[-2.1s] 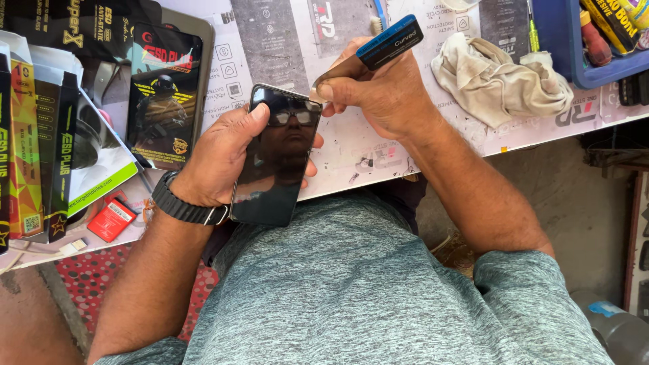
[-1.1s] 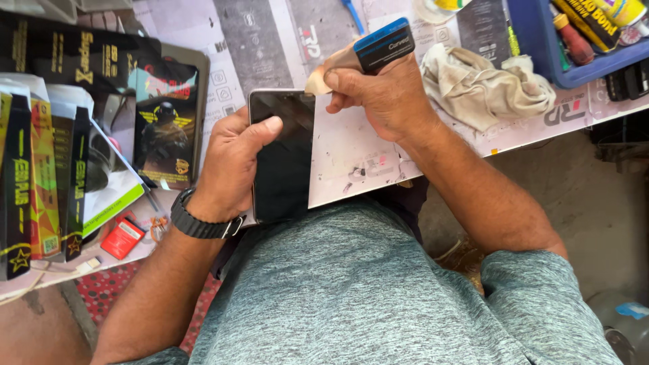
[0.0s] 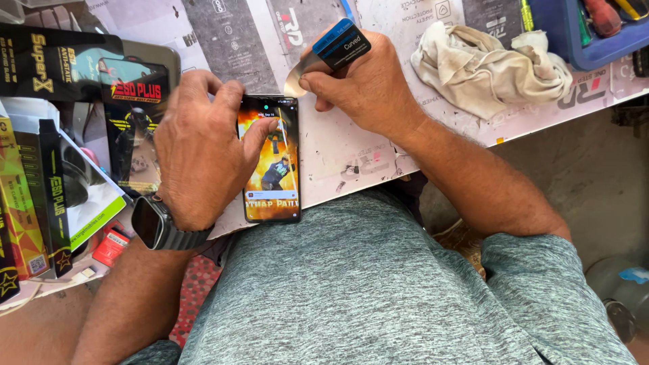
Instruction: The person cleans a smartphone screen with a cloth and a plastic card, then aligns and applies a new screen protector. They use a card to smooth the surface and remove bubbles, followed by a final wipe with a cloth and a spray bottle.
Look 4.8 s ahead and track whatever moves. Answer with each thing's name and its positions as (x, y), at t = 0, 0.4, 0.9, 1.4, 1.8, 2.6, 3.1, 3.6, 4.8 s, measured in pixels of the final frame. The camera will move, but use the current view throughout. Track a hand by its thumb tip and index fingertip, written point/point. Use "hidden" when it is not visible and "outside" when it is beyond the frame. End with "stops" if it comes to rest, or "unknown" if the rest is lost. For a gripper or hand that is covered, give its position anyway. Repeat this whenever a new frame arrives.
black smartphone: (271, 159) (271, 162) (268, 159) (269, 158) (270, 159) (274, 151) (274, 150) (274, 146) (283, 143)
metal pry tool with blue and black handle: (324, 58) (333, 60) (330, 63) (330, 59) (329, 55) (340, 73) (342, 79) (345, 60) (322, 49)
left hand: (271, 126)/(240, 93) (263, 122)/(261, 91) (261, 119)/(273, 98) (262, 121)/(276, 97) (265, 117)/(277, 97) (273, 122)/(279, 90) (275, 125)/(281, 90) (235, 171)/(272, 100) (270, 155)/(306, 133)
right hand: (305, 78)/(306, 64) (317, 71)/(310, 59) (321, 76)/(317, 59) (321, 74)/(315, 56) (319, 69)/(315, 54) (328, 79)/(325, 64) (332, 85)/(330, 70) (336, 74)/(333, 57) (316, 59)/(315, 59)

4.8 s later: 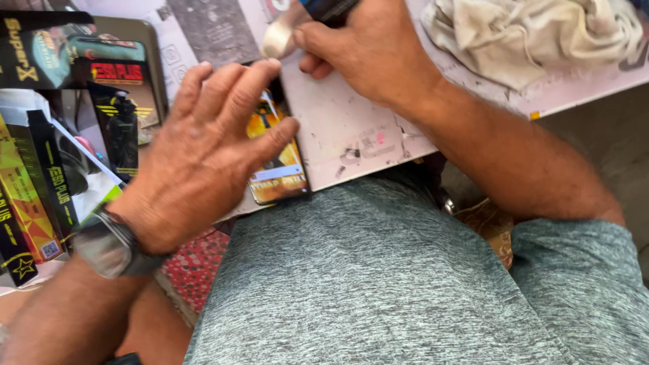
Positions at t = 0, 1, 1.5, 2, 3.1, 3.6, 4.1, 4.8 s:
black smartphone: (268, 134) (268, 134) (257, 140) (253, 136) (255, 130) (244, 119) (256, 125) (257, 126)
metal pry tool with blue and black handle: (306, 14) (294, 10) (300, 16) (295, 5) (294, 6) outside stops
left hand: (257, 148)/(294, 120) (248, 126)/(295, 106) (253, 216)/(247, 122) (252, 214)/(238, 123) (250, 209)/(238, 132) (238, 139)/(218, 74) (249, 76)/(243, 51) (248, 75)/(249, 57)
right hand: (299, 29)/(300, 27) (296, 28)/(295, 27) (292, 37)/(291, 28) (287, 30)/(280, 20) (278, 29)/(280, 28) (280, 26)/(284, 24) stops

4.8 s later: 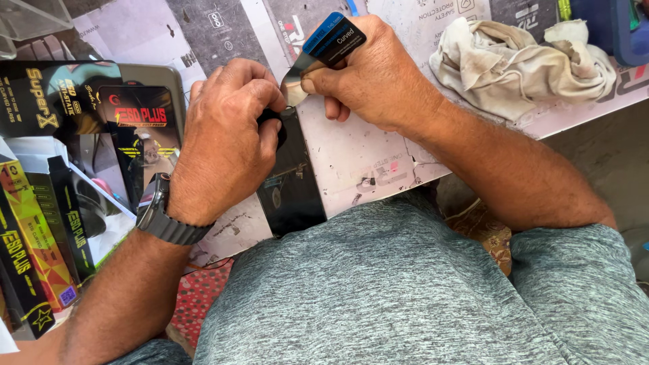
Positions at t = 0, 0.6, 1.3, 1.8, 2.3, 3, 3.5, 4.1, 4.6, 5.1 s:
black smartphone: (282, 171) (282, 172) (283, 174) (277, 173) (278, 185) (281, 155) (288, 174) (291, 173) (291, 175) (281, 184)
metal pry tool with blue and black handle: (320, 57) (332, 67) (328, 65) (327, 57) (322, 66) (339, 35) (336, 65) (338, 67) (334, 74) (336, 77)
left hand: (273, 125)/(276, 110) (271, 123)/(275, 109) (274, 132)/(273, 112) (270, 121)/(271, 101) (271, 136)/(269, 116) (271, 111)/(273, 93) (276, 134)/(281, 117) (278, 130)/(283, 114) (278, 130)/(283, 116) (297, 217)/(241, 179)
right hand: (306, 79)/(308, 78) (314, 89)/(312, 96) (319, 90)/(308, 86) (316, 76)/(309, 71) (315, 83)/(309, 80) (324, 61)/(322, 57) (323, 83)/(321, 85) (325, 85)/(323, 89) (323, 96)/(320, 94) (331, 89)/(329, 91)

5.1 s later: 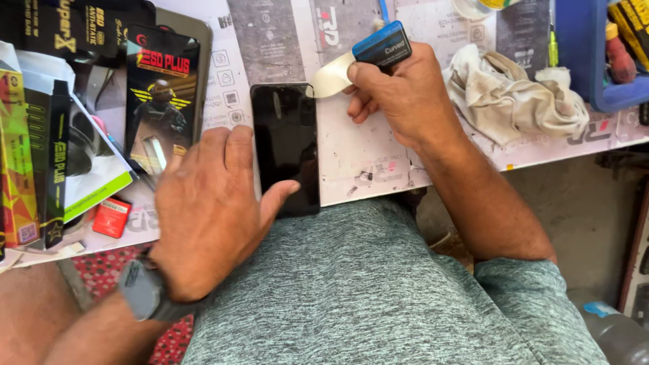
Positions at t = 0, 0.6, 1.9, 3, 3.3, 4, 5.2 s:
metal pry tool with blue and black handle: (361, 58) (353, 68) (353, 72) (354, 72) (360, 73) (372, 90) (369, 129)
left hand: (294, 188)/(245, 134) (318, 169)/(266, 96) (311, 174)/(278, 98) (305, 180)/(288, 107) (305, 179)/(284, 106) (284, 207)/(264, 128) (289, 204)/(257, 131)
right hand: (353, 68)/(350, 71) (340, 78)/(344, 70) (341, 79)/(342, 71) (342, 78)/(346, 76) (349, 85)/(353, 78) (390, 86)/(389, 60) (380, 134)/(377, 121)

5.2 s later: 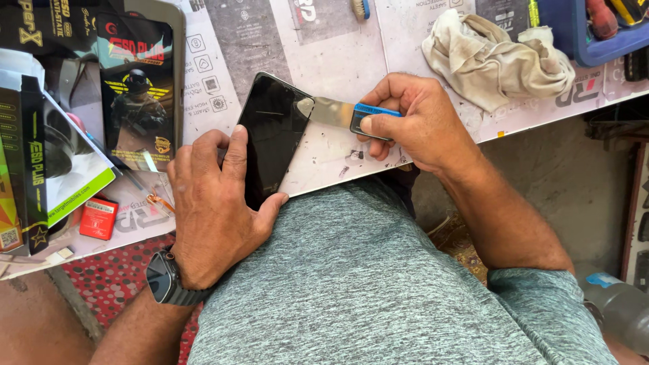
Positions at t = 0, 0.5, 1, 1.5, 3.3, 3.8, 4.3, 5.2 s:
black smartphone: (270, 140) (271, 125) (257, 134) (242, 136) (270, 139) (280, 135) stops
metal pry tool with blue and black handle: (351, 116) (352, 77) (376, 77) (376, 77) (376, 77) (376, 77) (354, 78) (359, 64)
purple screen protector card: hidden hidden hidden hidden outside (329, 9) (198, 24) (432, 102)
left hand: (279, 198)/(241, 126) (304, 176)/(248, 112) (294, 120)/(260, 59) (271, 116)/(244, 61) (321, 123)/(290, 39) outside outside (344, 69)/(369, 28)
right hand: (364, 122)/(360, 110) (362, 80)/(359, 63) (419, 118)/(439, 73) unknown

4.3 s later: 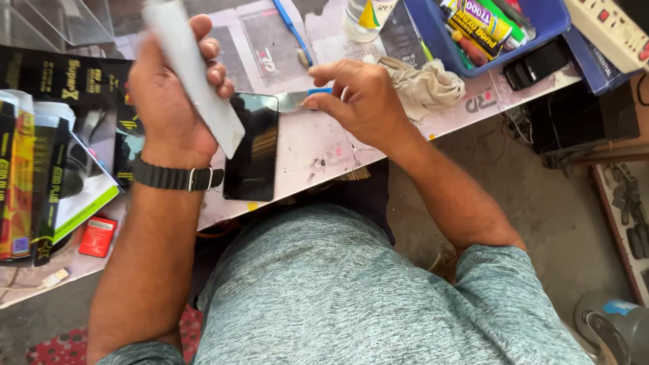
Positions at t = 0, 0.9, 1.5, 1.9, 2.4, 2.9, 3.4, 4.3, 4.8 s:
purple screen protector card: (195, 77) (369, 119) (345, 154) (372, 140) (319, 102) (307, 110) (301, 114) stops
left hand: (156, 30)/(205, 27) (305, 109)/(318, 80) (314, 93)/(319, 87) (311, 93)/(318, 88) (308, 89)/(314, 82) (283, 101)/(259, 74) (282, 154)/(231, 121) stops
right hand: (309, 99)/(311, 72) (375, 124)/(370, 103) (353, 153)/(344, 138) (379, 138)/(370, 125) (328, 97)/(322, 88) (316, 107)/(314, 98) (314, 111)/(312, 102) (322, 116)/(318, 98) (321, 115)/(315, 96)

